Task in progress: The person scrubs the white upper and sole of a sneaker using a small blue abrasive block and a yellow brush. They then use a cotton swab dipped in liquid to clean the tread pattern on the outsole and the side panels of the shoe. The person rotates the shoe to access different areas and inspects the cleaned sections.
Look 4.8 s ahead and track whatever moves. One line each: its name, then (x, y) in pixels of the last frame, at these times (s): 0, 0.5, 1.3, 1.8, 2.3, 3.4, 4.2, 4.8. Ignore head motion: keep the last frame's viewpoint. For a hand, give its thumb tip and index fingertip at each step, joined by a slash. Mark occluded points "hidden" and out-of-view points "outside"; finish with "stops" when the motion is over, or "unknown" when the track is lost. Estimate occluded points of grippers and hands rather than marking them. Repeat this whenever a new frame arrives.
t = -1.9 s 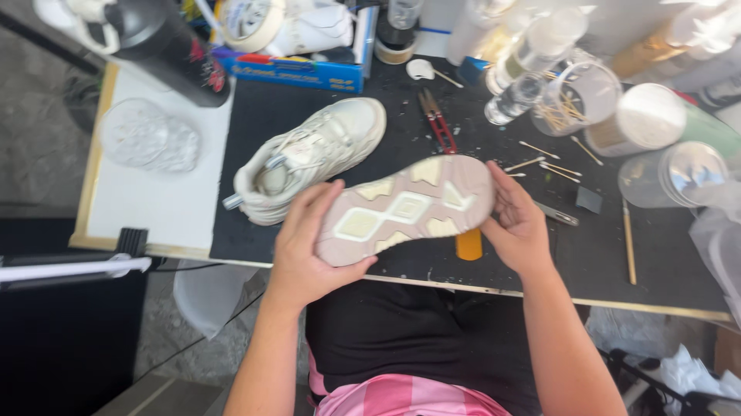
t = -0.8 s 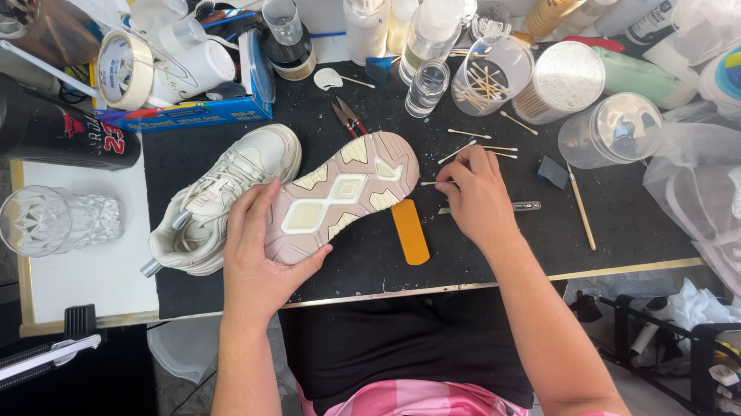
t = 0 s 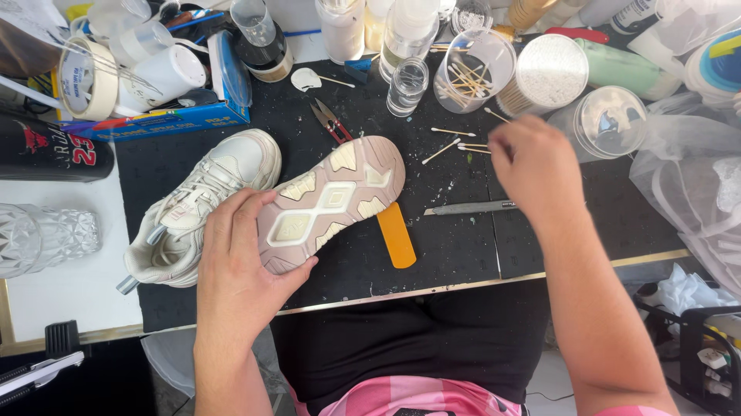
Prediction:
white sneaker with pink sole: (330, 203) (332, 203) (332, 203) (330, 203) (317, 201) (319, 192) (321, 196) (312, 195)
wooden cotton swab: (475, 146) (476, 151) (501, 103) hidden hidden hidden hidden hidden
wooden cotton swab: (475, 150) (475, 150) (475, 150) (453, 153) hidden (401, 62) (394, 63) (300, 207)
left hand: (308, 263)/(269, 193) (311, 260)/(273, 196) (312, 264)/(270, 198) (315, 261)/(264, 197) (319, 254)/(231, 210) (320, 248)/(236, 207) (325, 252)/(245, 199) (320, 249)/(242, 201)
right hand: (494, 145)/(496, 142) (491, 167)/(496, 165) (509, 117)/(521, 115) (468, 159)/(471, 155) (429, 64)/(429, 60) (420, 61)/(419, 63) (426, 62)/(425, 61) (335, 203)/(346, 203)

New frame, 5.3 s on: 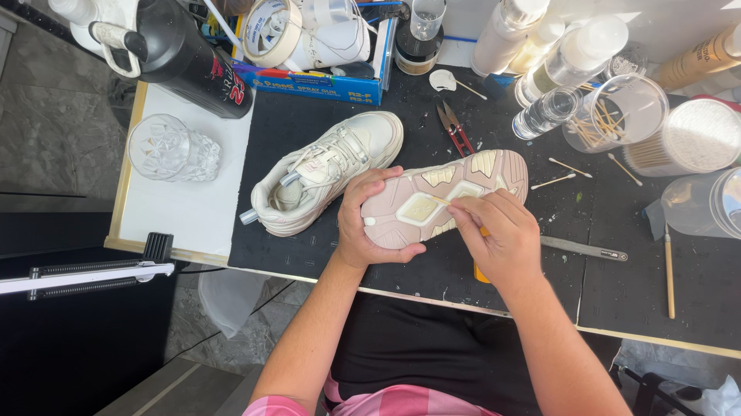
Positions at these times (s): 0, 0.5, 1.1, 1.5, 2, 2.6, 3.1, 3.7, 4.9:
wooden cotton swab: (445, 203) (440, 204) (438, 198) (432, 188) (387, 213) (438, 208) (421, 237) (399, 220) (391, 221)
left hand: (427, 248)/(383, 185) (429, 244)/(391, 191) (425, 237)/(389, 188) (427, 238)/(381, 178) (427, 239)/(372, 165) (426, 245)/(376, 169) (426, 248)/(376, 163) (423, 251)/(375, 161) (419, 225)/(374, 163)
right hand: (454, 209)/(457, 203) (444, 209)/(444, 201) (445, 207)/(444, 199) (443, 195)/(440, 185) (403, 219)/(402, 209) (449, 211)/(449, 204) (423, 240)/(421, 231) (415, 231)/(406, 218) (402, 227)/(398, 218)

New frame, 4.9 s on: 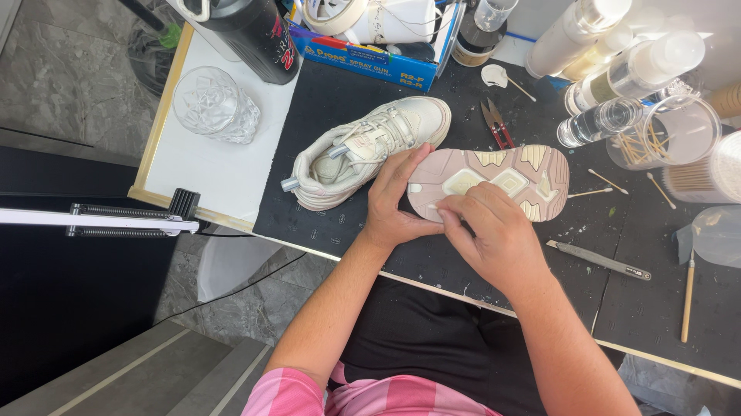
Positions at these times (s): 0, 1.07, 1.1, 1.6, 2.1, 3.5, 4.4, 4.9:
white sneaker with pink sole: (487, 183) (487, 183) (487, 183) (488, 180) (488, 183) (488, 188) (486, 182) (458, 200)
wooden cotton swab: (438, 207) (428, 211) (427, 208) (460, 207) (456, 209) (604, 187) hidden hidden
left hand: (457, 217)/(428, 146) (449, 209)/(428, 146) (449, 208)/(428, 146) (463, 225)/(427, 145) (461, 226)/(425, 145) (459, 235)/(422, 150) (456, 226)/(419, 142) (434, 254)/(374, 181)
right hand: (446, 214)/(446, 205) (435, 216)/(436, 209) (435, 214)/(436, 206) (459, 214)/(462, 204) (459, 216)/(462, 206) (606, 200)/(611, 206) (568, 242)/(583, 228) (567, 242)/(580, 232)

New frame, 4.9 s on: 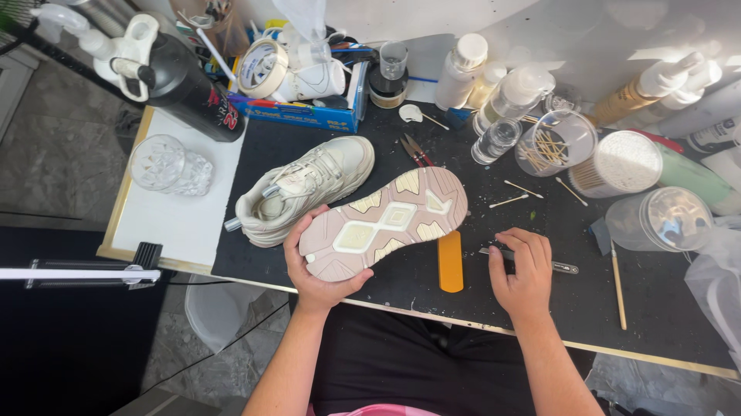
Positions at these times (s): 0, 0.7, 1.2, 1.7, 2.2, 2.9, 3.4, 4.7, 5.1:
white sneaker with pink sole: (383, 223) (395, 240) (410, 238) (401, 229) (404, 225) (402, 225) (402, 223) (384, 221) (376, 227)
white sneaker with pink sole: (304, 190) (304, 190) (304, 190) (304, 190) (304, 190) (304, 190) (304, 190) (304, 190) (290, 178)
left hand: (370, 273)/(309, 217) (375, 289)/(319, 226) (381, 283)/(336, 217) (347, 243)/(342, 204) (352, 237)/(342, 200) (351, 234)/(339, 202) (343, 223)/(342, 201) (320, 258)/(294, 223) (275, 222)/(253, 221)
right hand: (495, 247)/(500, 237) (488, 256)/(519, 228) (489, 264)/(520, 220) (468, 245)/(496, 204) (471, 245)/(499, 207) (464, 249)/(494, 212) (464, 249)/(494, 222) (427, 234)/(451, 185) (415, 248)/(439, 186)

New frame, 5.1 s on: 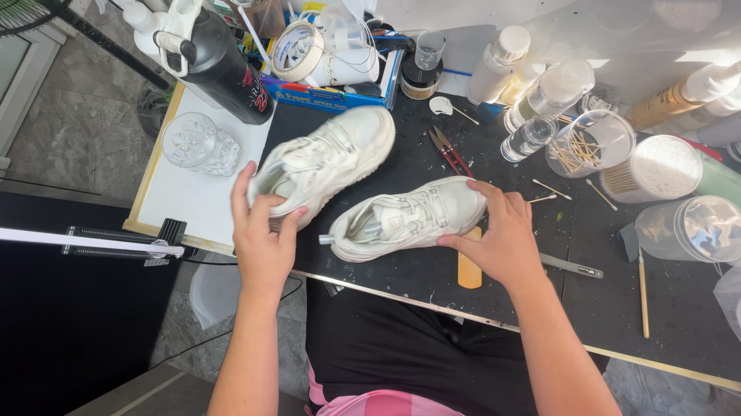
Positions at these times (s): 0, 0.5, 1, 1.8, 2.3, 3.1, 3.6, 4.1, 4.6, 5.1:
white sneaker with pink sole: (408, 220) (386, 211) (345, 205) stops
white sneaker with pink sole: (322, 165) (335, 172) (479, 242) (463, 218) (472, 224) (472, 226) (475, 224) (468, 227) stops
yellow brush: (469, 263) (469, 263) (469, 263) (469, 263) (673, 293) (683, 318) stops
wooden cotton swab: (542, 199) (542, 199) (542, 199) (542, 199) (542, 199) (542, 199) (542, 199) (575, 201) (571, 139) (549, 130)
left hand: (304, 209)/(283, 205) (309, 249)/(277, 243) (378, 246)/(400, 220) (439, 262)/(444, 196) (444, 266)/(459, 202) (482, 258)/(487, 194) stops
right hand: (441, 244)/(471, 183) (401, 221)/(424, 173) (518, 266)/(550, 192) (465, 277)/(521, 227) (610, 319)/(636, 300) (582, 258)/(592, 244) (580, 216)/(583, 206) (580, 216)/(585, 215) (574, 145)/(576, 133) (555, 139)/(553, 130)

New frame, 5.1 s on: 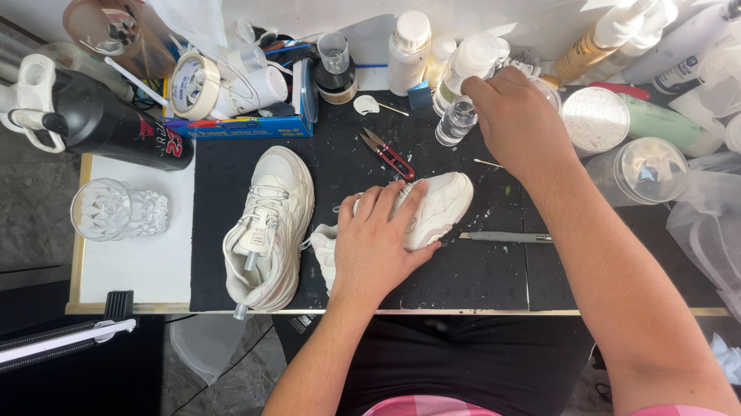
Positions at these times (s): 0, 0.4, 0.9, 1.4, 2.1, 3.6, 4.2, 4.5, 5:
wooden cotton swab: (465, 99) (475, 139) (486, 186) (475, 203) (492, 117) (480, 200) (472, 109) (487, 182) (505, 191)
right hand: (477, 105)/(472, 96) (485, 106)/(473, 96) (501, 189)/(498, 177) (480, 217)/(479, 214) (505, 124)/(502, 119) (490, 202)/(487, 199) (474, 110)/(474, 110) (503, 179)/(502, 178) (513, 196)/(516, 186)

